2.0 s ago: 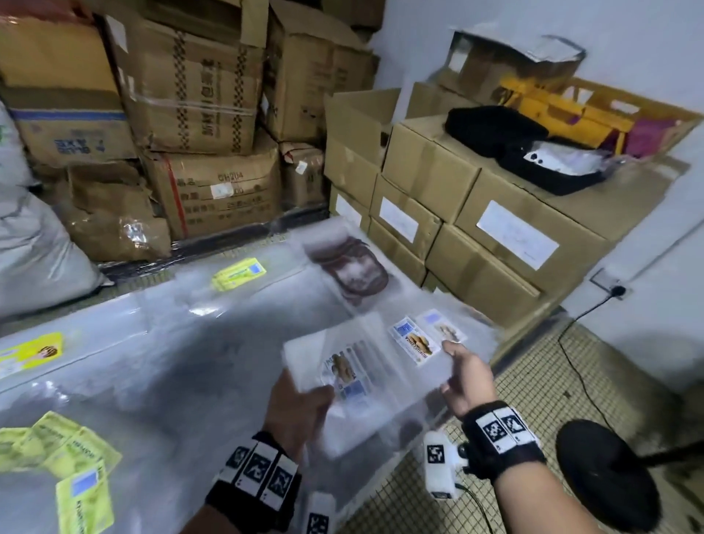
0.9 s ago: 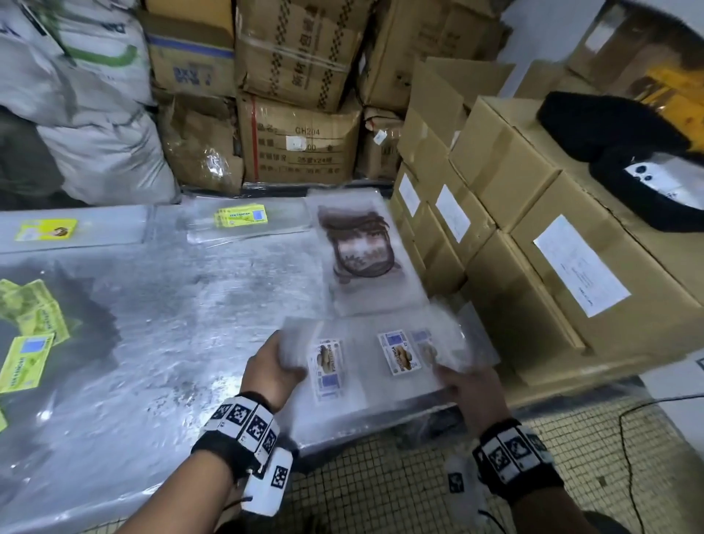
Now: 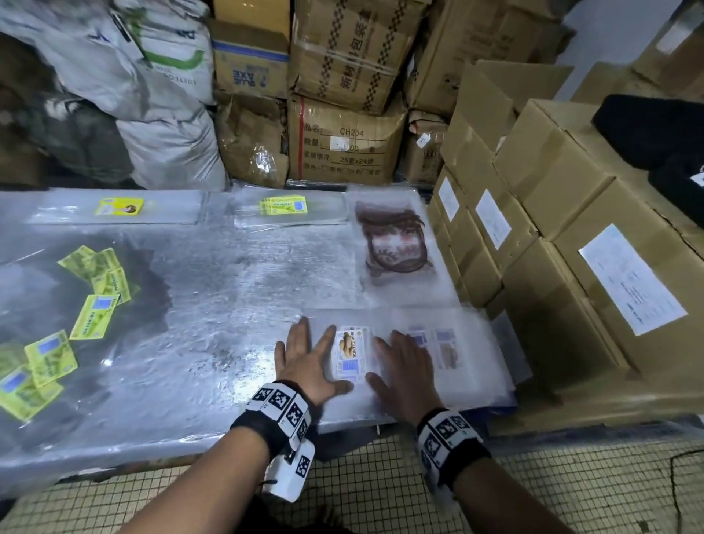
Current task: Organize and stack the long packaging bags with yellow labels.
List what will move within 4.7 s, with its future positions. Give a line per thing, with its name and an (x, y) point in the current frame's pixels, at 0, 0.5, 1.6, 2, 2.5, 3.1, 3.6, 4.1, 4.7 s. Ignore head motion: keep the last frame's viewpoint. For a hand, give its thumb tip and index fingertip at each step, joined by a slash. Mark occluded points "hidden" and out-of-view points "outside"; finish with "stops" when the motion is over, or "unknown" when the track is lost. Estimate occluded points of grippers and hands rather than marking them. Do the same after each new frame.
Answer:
bunch of long bags with yellow-green labels: (39, 374) (39, 374) (47, 378) (39, 361) (48, 367) (12, 360) (62, 347) (86, 362) (70, 373)
left hand: (354, 383)/(333, 321) (299, 352)/(294, 324) (12, 386)/outside (11, 374)/outside (20, 361)/outside outside (16, 390)/outside (31, 381)/outside (29, 380)/outside
right hand: (369, 371)/(377, 337) (351, 352)/(362, 337) (98, 355)/(125, 309) (53, 365)/(82, 337) (58, 380)/(77, 339) (43, 357)/(31, 335) (83, 333)/(69, 320) (98, 354)/(93, 335) (93, 356)/(91, 335)

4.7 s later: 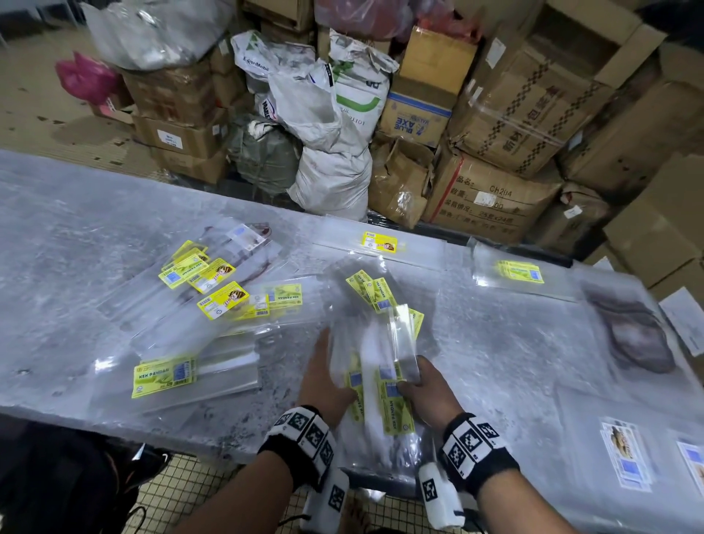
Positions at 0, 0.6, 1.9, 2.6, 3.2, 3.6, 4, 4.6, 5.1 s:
bunch of long bags with yellow-green labels: (391, 396) (375, 386) (453, 348) (437, 329) (448, 339) (448, 343) (451, 342) (449, 342) (428, 323)
few long bags with yellow-green labels: (372, 292) (372, 292) (372, 292) (372, 292) (397, 299) (404, 308) (407, 304) (396, 299) (398, 305)
left hand: (356, 392)/(328, 325) (358, 341)/(361, 334) (408, 328)/(412, 314) (431, 324)/(413, 307) (404, 330)/(380, 299) (402, 344)/(385, 304) (409, 339)/(390, 309) (401, 325)/(396, 304) (405, 329)/(396, 310)
right hand: (397, 384)/(393, 363) (384, 356)/(388, 339) (466, 324)/(465, 315) (445, 310)/(436, 310) (456, 332)/(459, 321) (457, 335)/(459, 323) (458, 335)/(459, 323) (457, 336)/(457, 320) (440, 324)/(434, 304)

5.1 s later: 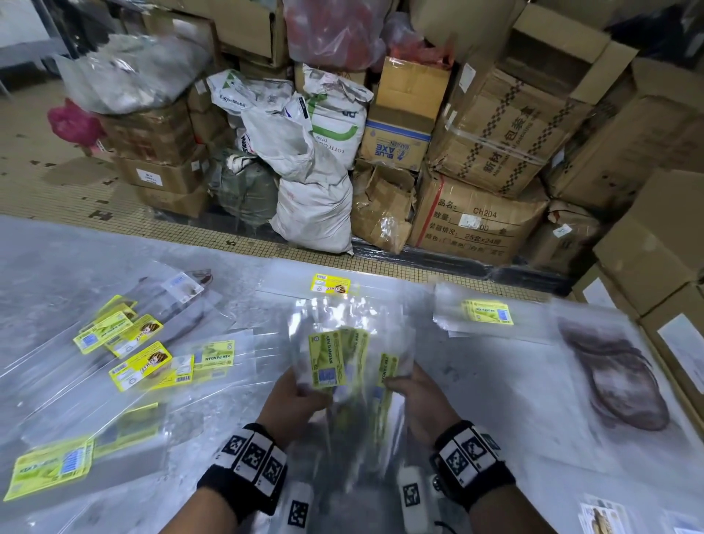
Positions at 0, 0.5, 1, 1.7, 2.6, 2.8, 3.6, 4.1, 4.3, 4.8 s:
bunch of long bags with yellow-green labels: (368, 385) (290, 373) (251, 384) (231, 413) (248, 415) (244, 413) (239, 413) (249, 408) (261, 397) (216, 390)
long clear bag with yellow-green label: (60, 466) (60, 466) (60, 466) (54, 465) (118, 447) (117, 453) (116, 472) (119, 446) (142, 414) hidden
left hand: (334, 399)/(330, 373) (271, 384)/(265, 347) (239, 380)/(231, 355) (109, 452)/(142, 419) (156, 410)/(138, 405) (153, 421)/(152, 393) (74, 492)/(82, 451) (88, 460)/(90, 447) (106, 440)/(123, 408) (186, 410)/(199, 348)
right hand: (385, 384)/(379, 359) (302, 372)/(314, 354) (252, 386)/(256, 363) (236, 410)/(237, 388) (250, 415)/(260, 399) (249, 413)/(254, 397) (244, 410)/(249, 393) (257, 408)/(260, 389) (265, 405)/(271, 378) (232, 373)/(242, 370)

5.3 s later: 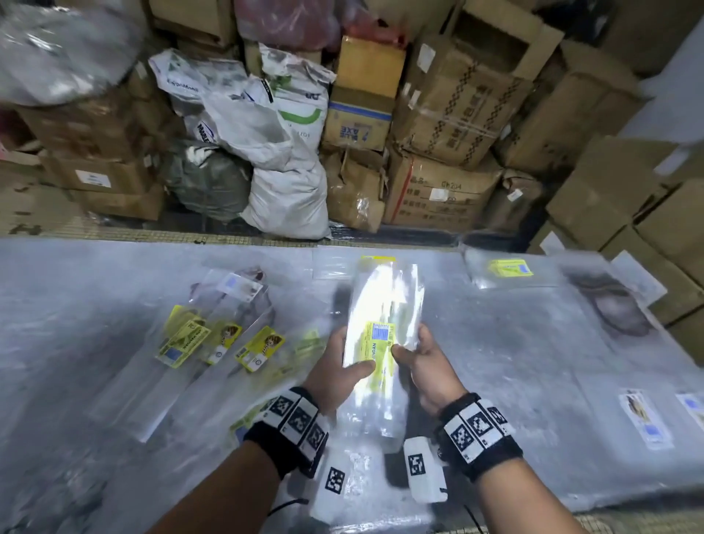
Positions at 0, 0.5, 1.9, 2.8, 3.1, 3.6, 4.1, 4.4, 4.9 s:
bunch of long bags with yellow-green labels: (380, 347) (444, 319) (500, 274) (497, 279) (501, 271) (506, 268) stops
long bags with yellow picture labels: (260, 349) (260, 349) (260, 349) (260, 349) (260, 349) (260, 349) (262, 357) (292, 347) (309, 356)
long clear bag with yellow picture label: (221, 342) (221, 342) (221, 342) (221, 342) (221, 342) (221, 342) (221, 342) (221, 342) (167, 345)
left hand: (374, 366)/(364, 335) (424, 344)/(416, 338) (479, 263)/(468, 234) (506, 282)/(492, 250) (502, 269)/(488, 242) (349, 339)/(337, 312) (264, 385)/(233, 360) (291, 381)/(275, 355) (243, 372)/(248, 341)
right hand: (391, 351)/(392, 326) (456, 329)/(469, 317) (542, 275)/(567, 256) (511, 278)/(512, 257) (518, 271)/(519, 246) (391, 328)/(384, 312) (275, 362)/(289, 340) (277, 349)/(307, 326) (315, 349)/(314, 340)

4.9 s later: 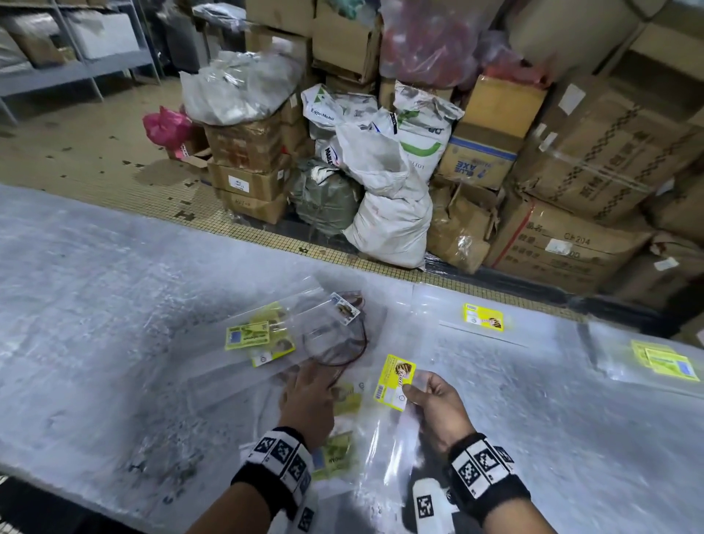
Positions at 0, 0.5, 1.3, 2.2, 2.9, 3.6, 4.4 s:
long bags with yellow picture labels: (392, 396) (392, 396) (405, 397) (369, 390) (368, 394) (384, 397) (414, 411)
long clear bag with yellow picture label: (273, 349) (305, 369) (351, 365) hidden (484, 435) stops
long clear bag with yellow picture label: hidden hidden (276, 339) (276, 339) (284, 339) (293, 350) (365, 375)
left hand: (329, 395)/(339, 365) (312, 388)/(325, 371) (335, 365)/(336, 357) (258, 371)/(244, 344) (284, 359)/(285, 347) (323, 380)/(289, 339) (361, 399)/(357, 373)
right hand: (400, 392)/(401, 382) (403, 394)/(401, 385) (415, 395)/(417, 378) (372, 383)/(372, 352) (370, 391)/(371, 363) (385, 394)/(387, 367) (417, 415)/(416, 385)

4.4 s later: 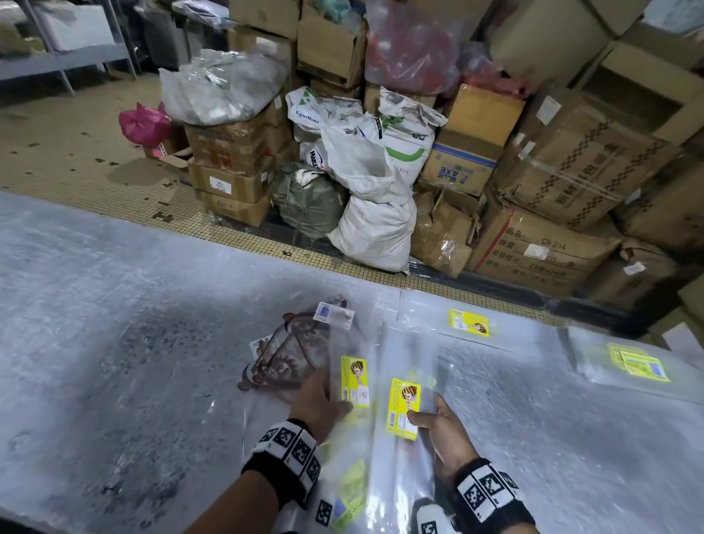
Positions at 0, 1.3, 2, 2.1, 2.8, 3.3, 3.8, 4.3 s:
long bags with yellow picture labels: (403, 418) (478, 460) (479, 460) (484, 459) (467, 435) (497, 441) (490, 442) (452, 413)
long clear bag with yellow picture label: (478, 446) (478, 446) (478, 446) (478, 446) (478, 446) (469, 429) (462, 417) hidden
long clear bag with yellow picture label: (354, 383) (428, 426) (437, 415) (423, 406) (385, 380) (437, 416) (440, 412) hidden
left hand: (351, 409)/(346, 382) (430, 444)/(427, 439) (430, 447)/(435, 429) (423, 439)/(425, 423) (394, 401)/(389, 384) (421, 442)/(425, 427) (421, 434)/(422, 415) (428, 410)/(426, 388)
right hand: (407, 423)/(406, 392) (488, 467)/(479, 439) (489, 468)/(480, 440) (495, 467)/(487, 441) (476, 434)/(470, 406) (503, 443)/(501, 415) (492, 444)/(486, 415) (457, 419)/(456, 392)

